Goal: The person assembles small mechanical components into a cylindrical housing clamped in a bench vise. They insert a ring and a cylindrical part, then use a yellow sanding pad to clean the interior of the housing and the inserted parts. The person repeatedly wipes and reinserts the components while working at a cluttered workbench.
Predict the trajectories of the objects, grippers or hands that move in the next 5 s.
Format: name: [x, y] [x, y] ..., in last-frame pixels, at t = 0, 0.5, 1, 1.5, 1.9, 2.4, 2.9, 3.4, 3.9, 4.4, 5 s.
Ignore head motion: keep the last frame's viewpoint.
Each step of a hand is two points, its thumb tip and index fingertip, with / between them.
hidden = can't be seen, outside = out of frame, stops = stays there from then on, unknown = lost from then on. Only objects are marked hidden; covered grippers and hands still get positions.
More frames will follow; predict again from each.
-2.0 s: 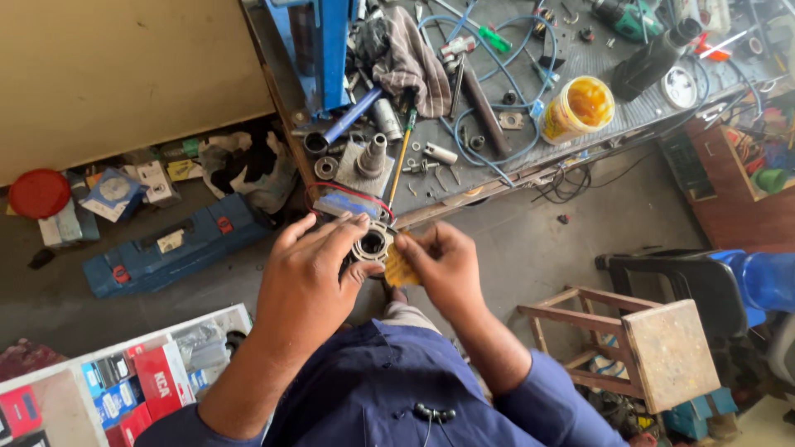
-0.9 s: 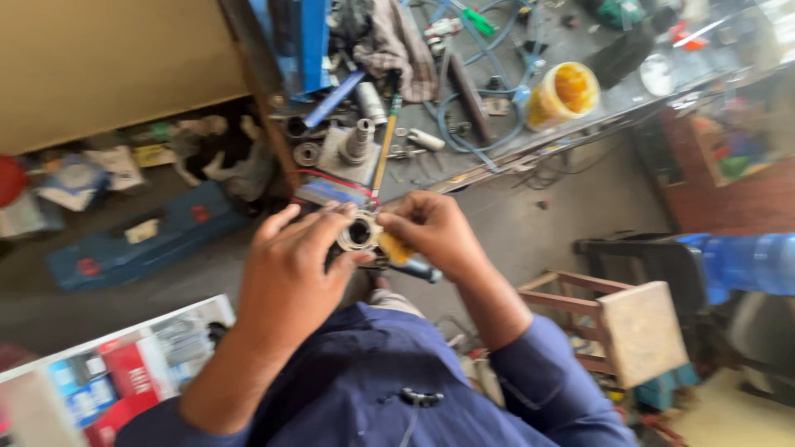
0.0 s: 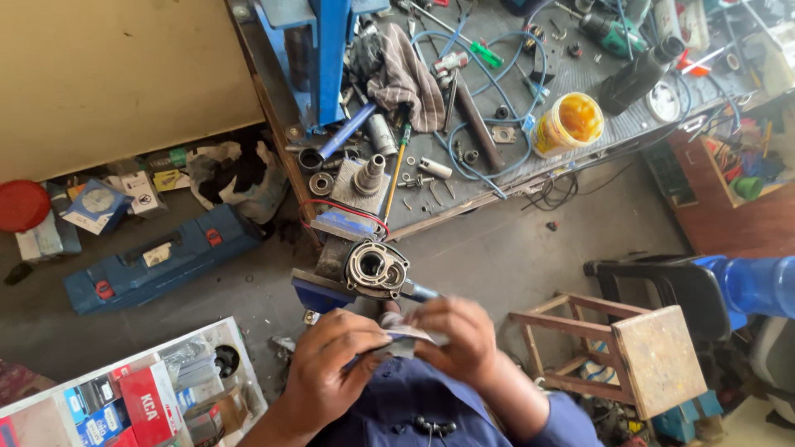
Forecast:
yellow-backed sandpaper piece: [404, 339] [334, 331] [312, 328] [343, 316] [354, 323] [323, 322] [326, 349] [355, 380] [357, 385] [351, 334] [280, 360]
striped grey rag: [407, 79] [407, 79] [407, 79] [407, 79] [407, 79] [407, 79] [386, 71] [540, 231] [446, 235] [446, 259] [491, 144]
left hand: [389, 353]/[381, 336] [322, 333]/[320, 322] [304, 331]/[301, 319] [340, 318]/[331, 301] [366, 331]/[352, 311] [325, 324]/[313, 309] [301, 345]/[300, 343] [326, 384]/[332, 378] [332, 390]/[334, 384] [332, 326]/[333, 322] [266, 351]/[264, 345]
right hand: [400, 338]/[417, 321] [418, 284]/[401, 267] [392, 321]/[404, 276] [447, 345]/[417, 293] [473, 328]/[408, 300] [458, 230]/[450, 238] [405, 109]/[408, 91] [515, 259]/[507, 242] [379, 288]/[371, 270] [371, 295]/[371, 283] [444, 172]/[448, 164]

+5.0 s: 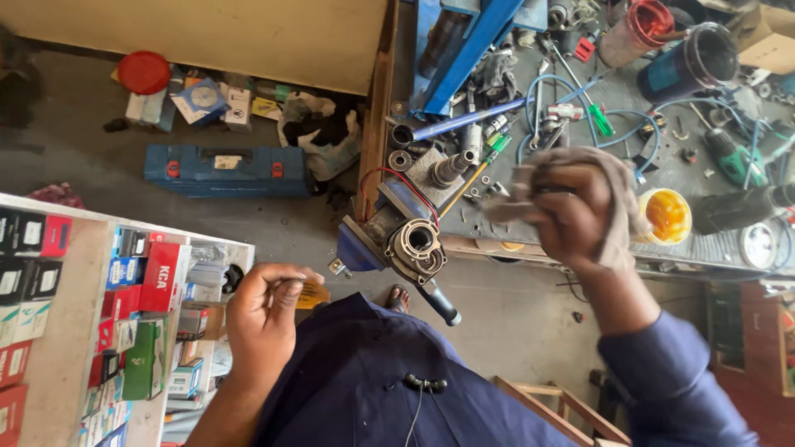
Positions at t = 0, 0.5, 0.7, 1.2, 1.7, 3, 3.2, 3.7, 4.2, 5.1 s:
yellow-backed sandpaper piece: [308, 294] [342, 273] [351, 275] [321, 287] [327, 342] [461, 305] [461, 302] [472, 305] [466, 303] [427, 299]
striped grey rag: [590, 199] [574, 273] [639, 227] [633, 75] [572, 100] [572, 100] [572, 100] [572, 100] [572, 100] [619, 15]
left hand: [301, 280]/[301, 275] [341, 276]/[341, 258] [343, 281]/[339, 278] [355, 296]/[314, 267] [322, 352]/[326, 337] [460, 328]/[465, 293] [473, 319]/[464, 289] [468, 313]/[459, 288] [471, 313]/[463, 296] [438, 301]/[427, 286]
right hand: [532, 204]/[540, 199] [656, 262]/[659, 272] [729, 217]/[747, 227] [647, 113]/[648, 105] [656, 167]/[659, 165] [476, 304]/[477, 298] [477, 305]/[479, 300] [483, 310]/[483, 300] [485, 308]/[486, 298] [641, 24]/outside

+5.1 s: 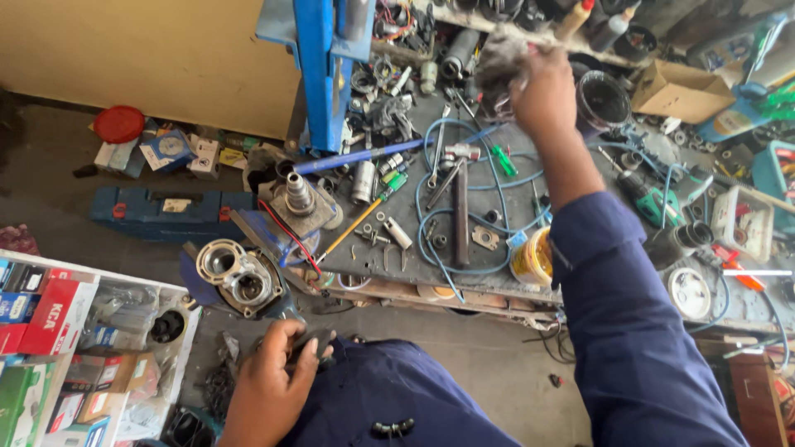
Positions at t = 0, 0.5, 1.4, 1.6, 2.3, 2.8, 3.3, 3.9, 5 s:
yellow-backed sandpaper piece: [302, 344] [307, 342] [316, 339] [318, 320] [331, 326] [346, 354] [346, 351] [344, 354] [351, 402]
striped grey rag: [503, 68] [481, 96] stops
small cylindrical metal bearing part: hidden hidden [432, 192] [387, 291] [383, 316] [376, 342] [384, 322] [363, 339] [381, 380]
left hand: [314, 347]/[304, 330] [331, 323]/[338, 294] [330, 334]/[326, 322] [331, 324]/[327, 310] [343, 334]/[339, 313] [346, 362]/[346, 340] [344, 384]/[347, 338] [369, 362]/[343, 345] [359, 396]/[344, 389]
right hand: [510, 73]/[513, 39] [439, 156]/[440, 151] [410, 197]/[438, 161] [378, 312]/[394, 254] [385, 326]/[380, 303] [383, 340]/[354, 316] [386, 332]/[378, 309] [378, 337]/[367, 323] [392, 403]/[386, 364]

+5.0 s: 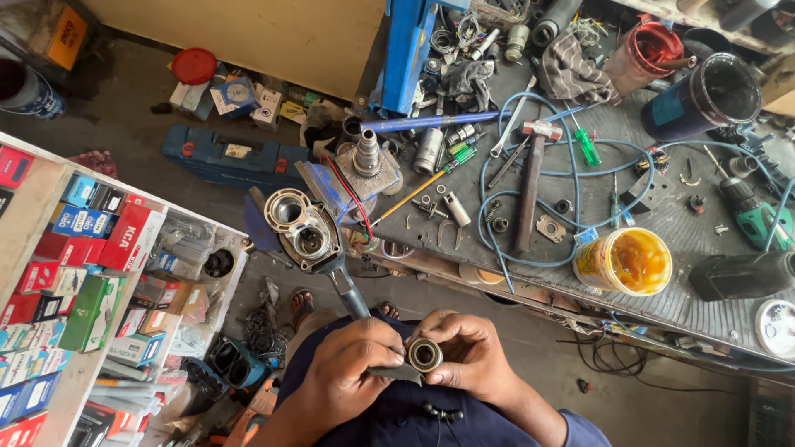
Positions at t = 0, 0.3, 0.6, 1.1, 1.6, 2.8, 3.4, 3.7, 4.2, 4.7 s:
yellow-backed sandpaper piece: [396, 371] [398, 372] [392, 370] [375, 358] [334, 355] [275, 365] [278, 359] [278, 360] [279, 360] [281, 370]
small cylindrical metal bearing part: [425, 355] [419, 349] [416, 349] [409, 350] [369, 346] [314, 355] stops
left hand: [404, 366]/[392, 357] [400, 365]/[388, 356] [391, 358]/[378, 352] [381, 358]/[371, 349] [340, 350]/[327, 344] [289, 364]/[264, 356] [293, 360]/[272, 348] [292, 359]/[272, 348] [296, 359]/[274, 343] [299, 376]/[278, 352]
right hand: [434, 380]/[432, 340] [431, 369]/[419, 332] [426, 369]/[414, 332] [419, 371]/[407, 334] [376, 368]/[367, 331] [316, 376]/[317, 342] [316, 372]/[318, 337] [317, 371]/[317, 338] [311, 369]/[310, 337] [316, 370]/[318, 334]

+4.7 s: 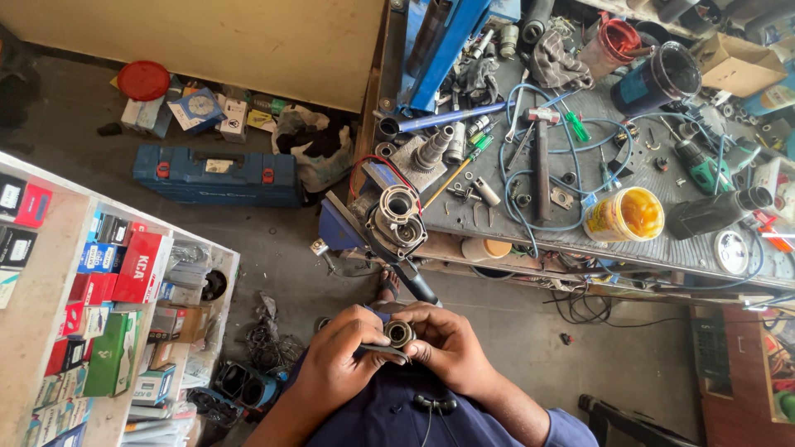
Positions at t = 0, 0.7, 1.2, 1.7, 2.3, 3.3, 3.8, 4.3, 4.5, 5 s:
yellow-backed sandpaper piece: [384, 351] [385, 358] [394, 354] [393, 357] [395, 356] [344, 303] [395, 298] [484, 220] [496, 127] [496, 127]
small cylindrical metal bearing part: [397, 334] [399, 338] [404, 333] [405, 338] [405, 336] [415, 310] [452, 282] [519, 230] [521, 220] [514, 191]
left hand: [400, 354]/[379, 337] [395, 353]/[376, 345] [411, 357]/[390, 341] [398, 354]/[381, 342] [404, 355]/[387, 343] [361, 302]/[342, 286] [398, 322]/[393, 290] [494, 237]/[489, 215] [517, 230]/[516, 190] [367, 286]/[379, 237]
right hand: [409, 347]/[394, 318] [406, 351]/[389, 327] [409, 347]/[400, 314] [416, 348]/[403, 321] [415, 347]/[406, 317] [420, 328]/[417, 295] [451, 298]/[456, 270] [522, 239]/[517, 222] [521, 226]/[517, 208] [495, 178]/[484, 159]

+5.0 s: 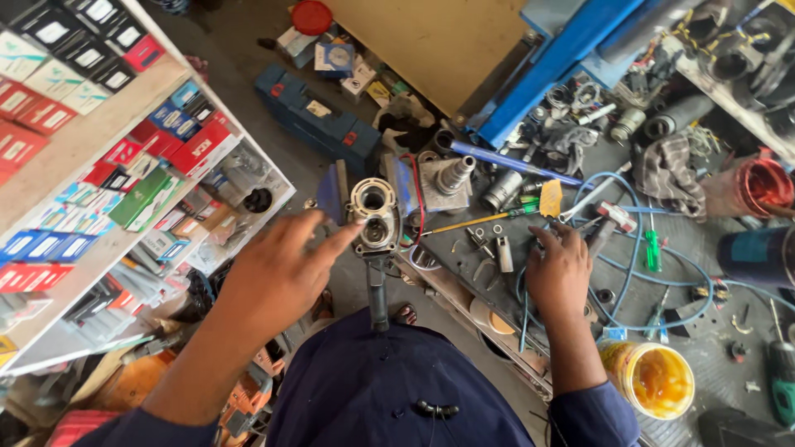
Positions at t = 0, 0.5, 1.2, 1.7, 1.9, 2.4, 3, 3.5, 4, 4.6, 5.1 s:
small cylindrical metal bearing part: [537, 274] [548, 241] stops
left hand: [324, 265]/[355, 226] [350, 239]/[343, 222] [373, 225]/[360, 218] [361, 231]/[353, 224] [353, 229]/[354, 219] [356, 230]/[352, 222] [365, 225]/[348, 232] [354, 227]/[351, 229] [363, 227]/[352, 230] stops
right hand: [534, 252]/[533, 228] [442, 256]/[455, 230] [396, 230]/[405, 218] [391, 231]/[397, 217] [387, 226]/[396, 217] [392, 229]/[396, 216] [416, 292]/[413, 276] [409, 306]/[401, 287] stops

